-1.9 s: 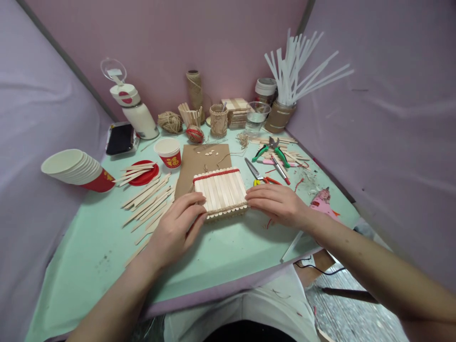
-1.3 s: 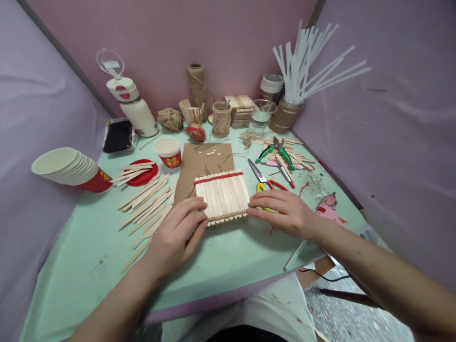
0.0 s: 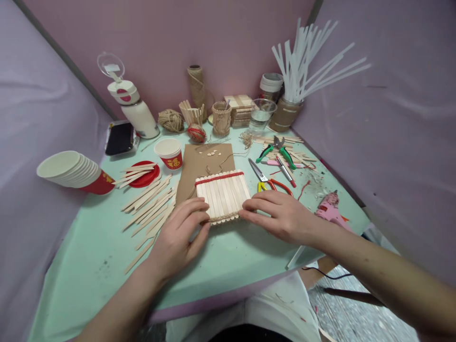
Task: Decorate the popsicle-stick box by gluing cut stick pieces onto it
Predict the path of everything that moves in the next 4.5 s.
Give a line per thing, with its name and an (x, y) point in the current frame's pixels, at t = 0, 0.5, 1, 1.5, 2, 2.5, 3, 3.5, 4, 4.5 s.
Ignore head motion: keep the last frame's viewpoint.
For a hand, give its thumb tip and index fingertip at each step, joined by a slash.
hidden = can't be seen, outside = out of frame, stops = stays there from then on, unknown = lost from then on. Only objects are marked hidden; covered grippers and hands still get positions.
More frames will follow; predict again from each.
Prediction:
pink hot glue gun: (332, 213) (332, 213) (332, 213) (332, 213) (332, 213) (332, 213) (332, 213) (332, 213) (333, 216) (376, 222)
jute twine strip: (225, 216) (242, 211) (241, 211) (240, 214) (227, 221) (218, 222) (214, 226) (227, 223) stops
left hand: (205, 224)/(212, 220) (224, 217)/(234, 212) (220, 217)/(234, 214) (214, 220)/(226, 215) (205, 226)/(211, 214) (203, 226)/(209, 218) (203, 227)/(209, 219) (204, 227)/(212, 220) (206, 226)/(212, 218) (205, 222)/(212, 217)
right hand: (256, 216)/(240, 212) (265, 214)/(253, 210) (261, 215)/(250, 212) (273, 218)/(262, 210) (254, 233)/(245, 222) (238, 228)/(227, 221) (226, 236)/(215, 228) (312, 215)/(311, 203) (329, 222)/(335, 220) (371, 232)/(346, 225)

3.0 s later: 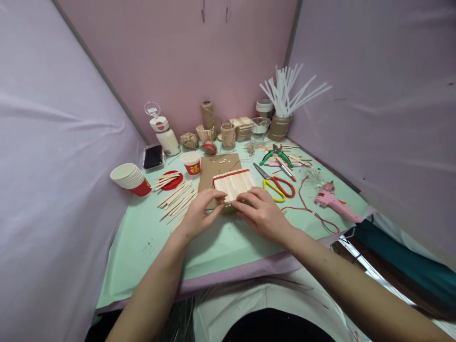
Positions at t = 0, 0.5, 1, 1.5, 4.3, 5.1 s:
pink hot glue gun: (335, 203) (335, 203) (331, 200) (351, 188) hidden (268, 214)
jute twine strip: (230, 202) (240, 200) (241, 198) (239, 199) (235, 200) (234, 199)
left hand: (223, 203)/(227, 197) (223, 204)/(228, 197) (225, 202)/(229, 196) (224, 199)/(228, 196) (239, 177)/(247, 181) (238, 176)/(246, 181)
right hand: (240, 209)/(231, 205) (306, 193)/(305, 186) (328, 205)/(334, 203) (345, 193)/(333, 196) unknown

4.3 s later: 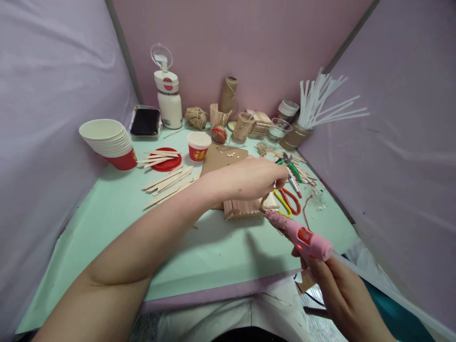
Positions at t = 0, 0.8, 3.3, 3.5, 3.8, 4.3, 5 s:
pink hot glue gun: hidden (298, 239) hidden (286, 240) (331, 254) (336, 221) (338, 228)
left hand: (270, 184)/(276, 191) (268, 183)/(275, 191) (266, 184)/(274, 191) (266, 184)/(274, 190) (263, 186)/(272, 191) (247, 199)/(252, 200) (243, 204)/(247, 202)

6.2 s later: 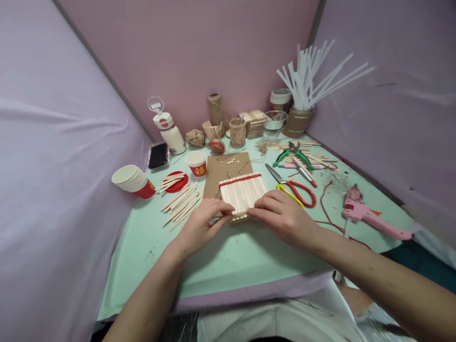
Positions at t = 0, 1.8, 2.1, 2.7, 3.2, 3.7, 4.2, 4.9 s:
popsicle-stick box with red stripe: (242, 194) (247, 190) (251, 167) (243, 172) (245, 172) (248, 171) (244, 176) (238, 194)
jute twine strip: (240, 215) (251, 210) (248, 189) (241, 192) (244, 192) (245, 190) (240, 189) (244, 201)
right hand: (256, 214)/(247, 213) (263, 222)/(269, 185) (255, 185)/(268, 159) (247, 191)/(262, 166) (248, 191)/(263, 166) (252, 188)/(263, 166) (257, 182)/(261, 170) (265, 189)/(272, 177)

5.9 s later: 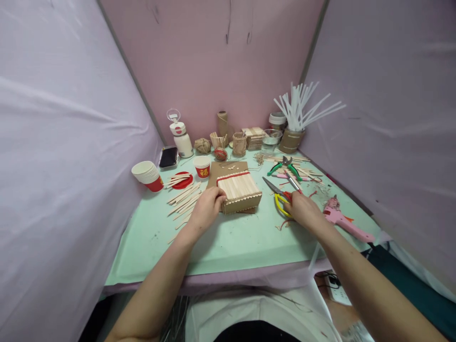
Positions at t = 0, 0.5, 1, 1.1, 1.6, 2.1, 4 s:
scissors with red and yellow handles: (279, 197) (281, 200) (281, 200) (281, 200) (281, 200) (281, 200) (290, 232)
jute twine strip: (242, 198) (230, 199) (228, 202) (228, 203) (230, 200) (226, 201) (241, 198)
right hand: (289, 202)/(291, 202) (231, 200)/(228, 200) (231, 202)/(232, 204) (231, 203)/(232, 204) (235, 202)/(232, 199) (232, 203)/(228, 203) (283, 235)/(270, 247)

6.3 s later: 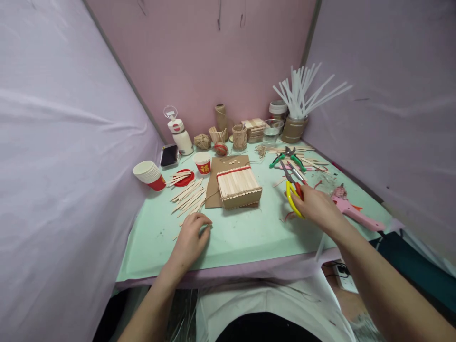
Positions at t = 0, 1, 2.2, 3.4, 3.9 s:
pink hot glue gun: (352, 210) (352, 210) (352, 210) (316, 204) (239, 217)
left hand: (207, 225)/(211, 224) (240, 208)/(226, 172) (237, 204)/(226, 178) (231, 193)/(232, 198) (229, 194)/(231, 199)
right hand: (290, 193)/(297, 199) (242, 202)/(238, 197) (301, 193)/(301, 182) (324, 208)/(308, 217) (275, 222)/(269, 228)

